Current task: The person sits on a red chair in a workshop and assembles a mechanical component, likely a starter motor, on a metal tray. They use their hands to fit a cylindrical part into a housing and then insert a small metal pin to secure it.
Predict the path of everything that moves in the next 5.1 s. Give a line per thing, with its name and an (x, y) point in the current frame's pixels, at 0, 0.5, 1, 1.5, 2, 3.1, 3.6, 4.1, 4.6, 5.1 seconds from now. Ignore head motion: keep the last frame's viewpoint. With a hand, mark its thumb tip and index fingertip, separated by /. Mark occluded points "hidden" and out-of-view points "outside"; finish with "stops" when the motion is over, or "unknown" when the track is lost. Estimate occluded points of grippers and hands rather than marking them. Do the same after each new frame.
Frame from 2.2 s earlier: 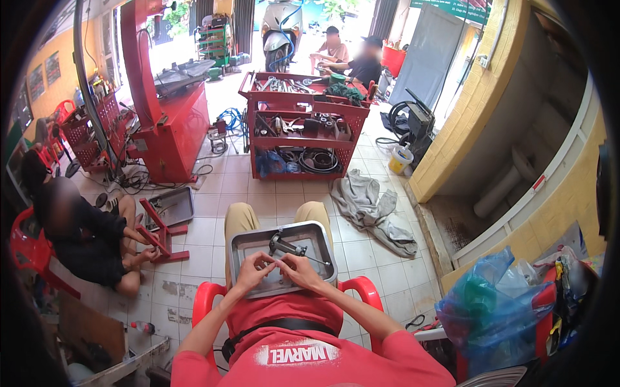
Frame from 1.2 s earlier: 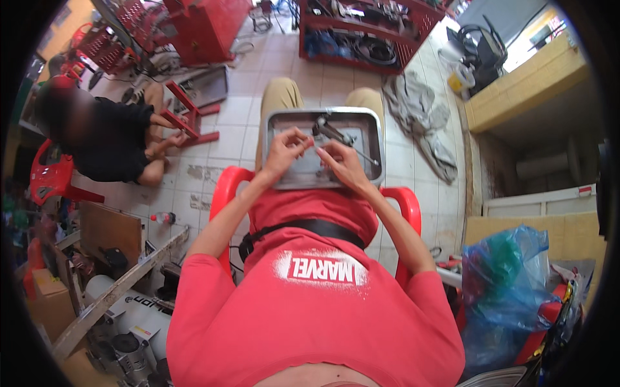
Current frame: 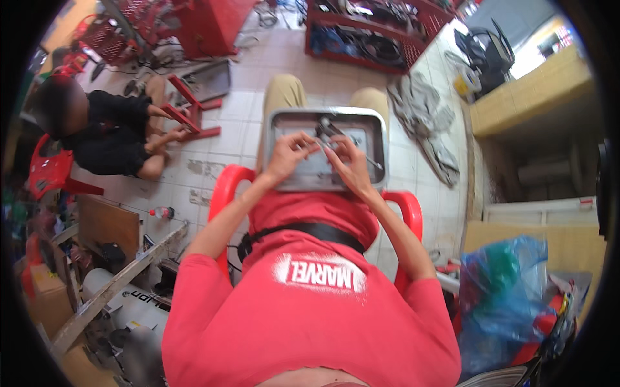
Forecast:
short metal bolt with nut: (321, 143) (331, 142) (330, 143) (331, 143) (327, 145) (325, 148) (347, 101) (356, 119) stops
left hand: (319, 148)/(318, 146) (324, 146)/(323, 143) (326, 149)/(324, 145) (326, 148)/(325, 145) (324, 152)/(323, 147) (318, 148)/(321, 150) (343, 111)/(338, 103) (344, 127)/(339, 112) stops
right hand: (328, 151)/(332, 144) (336, 143)/(334, 146) (336, 143)/(334, 148) (334, 145)/(333, 147) (331, 148)/(329, 148) (327, 152)/(329, 145) (361, 110)/(367, 97) (363, 137)/(375, 108) (357, 142)/(388, 86) (360, 140)/(393, 82)

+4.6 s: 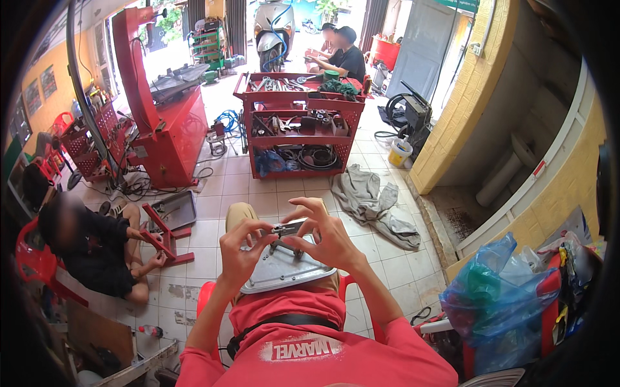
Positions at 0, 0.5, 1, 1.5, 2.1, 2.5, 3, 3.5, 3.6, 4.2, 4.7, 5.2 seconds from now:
left hand: (275, 235)/(269, 227) (276, 236)/(268, 226) (278, 237)/(269, 227) (277, 235)/(270, 225) (280, 237)/(273, 225) (281, 242)/(276, 233) (286, 246)/(277, 230) (287, 246)/(278, 234) (287, 246)/(278, 235) (281, 241)/(273, 235) (279, 243)/(275, 240) (275, 243)/(272, 245)
right hand: (287, 243)/(293, 200) (287, 241)/(295, 196) (289, 244)/(296, 196) (289, 240)/(292, 200) (291, 229)/(296, 231) (287, 232)/(293, 232) (291, 230)/(295, 229) (290, 230)/(293, 230) stops

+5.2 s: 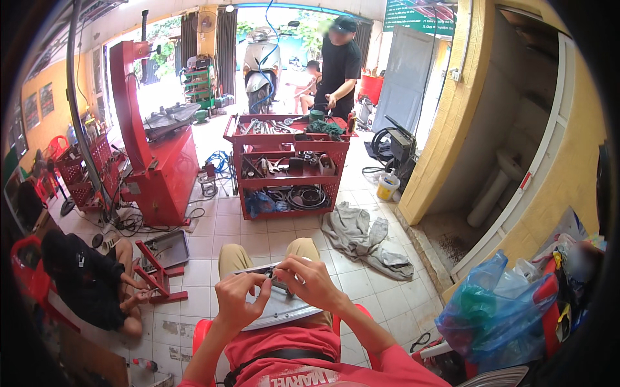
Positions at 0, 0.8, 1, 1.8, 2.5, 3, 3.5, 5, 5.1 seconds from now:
left hand: (267, 283)/(263, 285) (272, 281)/(266, 276) (272, 283)/(265, 277) (272, 282)/(266, 276) (273, 282)/(266, 274) (272, 282)/(268, 278) (271, 281)/(266, 277) (256, 303)/(249, 296) (256, 303)/(250, 296)
right hand: (277, 274)/(280, 272) (278, 271)/(281, 268) (277, 272)/(280, 268) (279, 272)/(282, 270) (279, 271)/(283, 269) (279, 272)/(283, 270) (281, 270)/(283, 266) (281, 312)/(282, 308) (281, 312)/(282, 309)

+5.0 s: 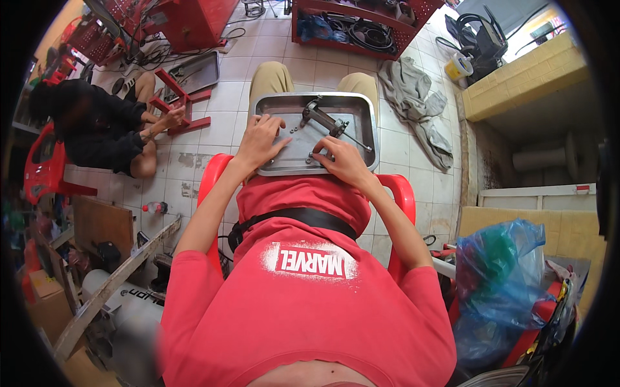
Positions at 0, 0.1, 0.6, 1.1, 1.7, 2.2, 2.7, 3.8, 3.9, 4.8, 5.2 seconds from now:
threaded metal pin: hidden hidden hidden hidden (281, 126) (294, 127) (300, 135) (318, 141) stops
left hand: (288, 139)/(282, 128) (289, 139)/(282, 128) (277, 153)/(261, 144) (283, 147)/(277, 143) (279, 121)/(275, 118) (290, 130)/(289, 124) (296, 143)/(293, 136) (315, 147)/(309, 142) stops
right hand: (316, 156)/(318, 152) (316, 158)/(318, 153) (313, 165)/(312, 157) (314, 166)/(311, 157) (331, 160)/(329, 150) (339, 157)/(337, 154) (328, 152)/(327, 147) (325, 137)/(323, 136) stops

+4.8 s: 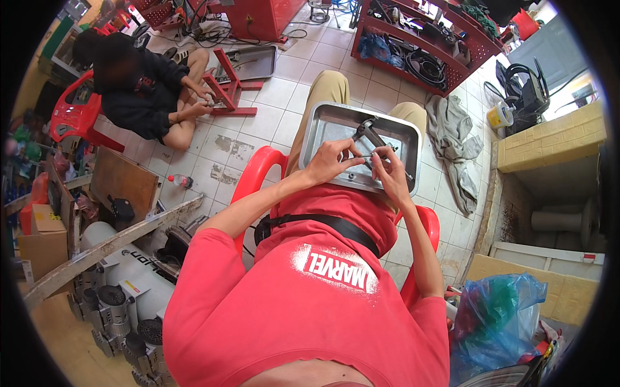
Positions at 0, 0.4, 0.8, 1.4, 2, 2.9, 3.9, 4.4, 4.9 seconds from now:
threaded metal pin: (366, 158) (367, 158) (362, 156) (362, 156) (363, 156) (375, 149) (407, 114) (405, 133) (411, 136)
small metal nut: hidden hidden hidden hidden hidden hidden (421, 119) (423, 130) (425, 142)
left hand: (362, 162)/(357, 155) (363, 161)/(358, 155) (360, 162)/(353, 153) (360, 161)/(352, 153) (358, 160)/(352, 153) (361, 150)/(357, 146) (391, 113)/(397, 101) (398, 126)/(402, 115) (401, 140)/(402, 121)
right hand: (373, 157)/(372, 156) (373, 159)/(374, 155) (371, 158)/(372, 153) (371, 158)/(370, 157) (375, 153)/(369, 158) (381, 155)/(383, 150) (427, 137)/(427, 121) (417, 147)/(425, 130) (415, 148)/(422, 133)

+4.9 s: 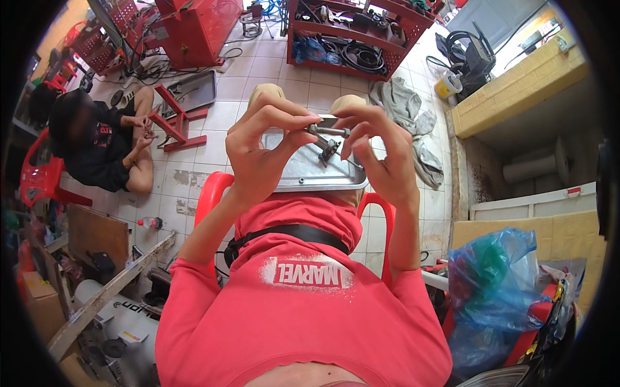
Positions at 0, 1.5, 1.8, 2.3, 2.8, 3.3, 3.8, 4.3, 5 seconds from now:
threaded metal pin: (327, 131) (328, 115) (327, 116) (328, 116) (329, 121) (327, 118) (327, 120) (327, 119) (335, 128)
small metal nut: (346, 133) hidden hidden (344, 116) (342, 118) (340, 119) (338, 121) (338, 119) (347, 128)
left hand: (319, 137)/(312, 120) (312, 119)/(307, 119) (316, 122)/(309, 117) (316, 126)/(316, 107) (318, 131)/(319, 114) (315, 129)/(314, 111) (312, 129)/(311, 113) (312, 130)/(314, 114) (323, 138)/(325, 122)
right hand: (336, 141)/(340, 125) (344, 119)/(345, 109) (338, 122)/(341, 111) (336, 125)/(350, 104) (336, 135)/(348, 116) (334, 137)/(341, 109) (335, 147)/(332, 121) (337, 143)/(331, 118) (338, 136)/(345, 121)

